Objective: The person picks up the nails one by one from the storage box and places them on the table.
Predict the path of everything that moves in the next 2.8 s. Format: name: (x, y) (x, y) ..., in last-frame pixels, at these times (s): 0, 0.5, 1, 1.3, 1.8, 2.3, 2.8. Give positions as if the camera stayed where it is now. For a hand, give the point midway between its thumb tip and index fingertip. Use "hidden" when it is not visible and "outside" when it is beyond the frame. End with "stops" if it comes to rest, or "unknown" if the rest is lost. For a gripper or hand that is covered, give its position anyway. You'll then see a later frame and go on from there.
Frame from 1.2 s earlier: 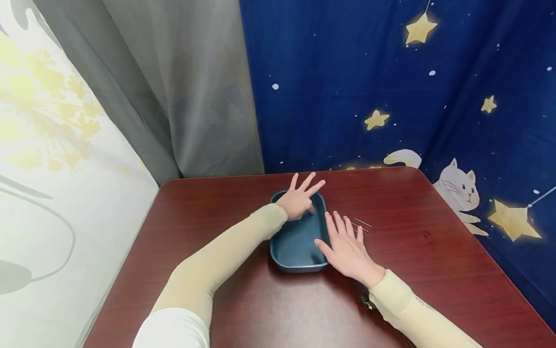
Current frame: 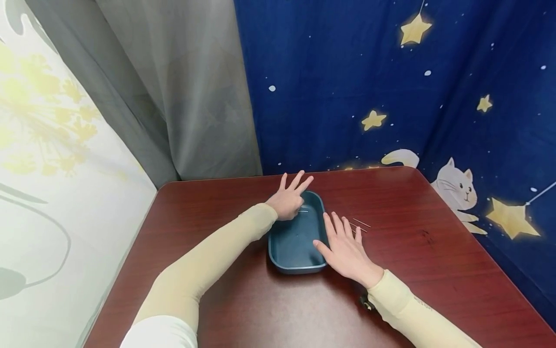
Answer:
thin metal nail: (302, 211) (298, 207) (288, 200) (279, 202) (257, 215) (254, 230) (252, 239)
left hand: (294, 212) (287, 207) (276, 203) (265, 206) (244, 220) (242, 237) (240, 246)

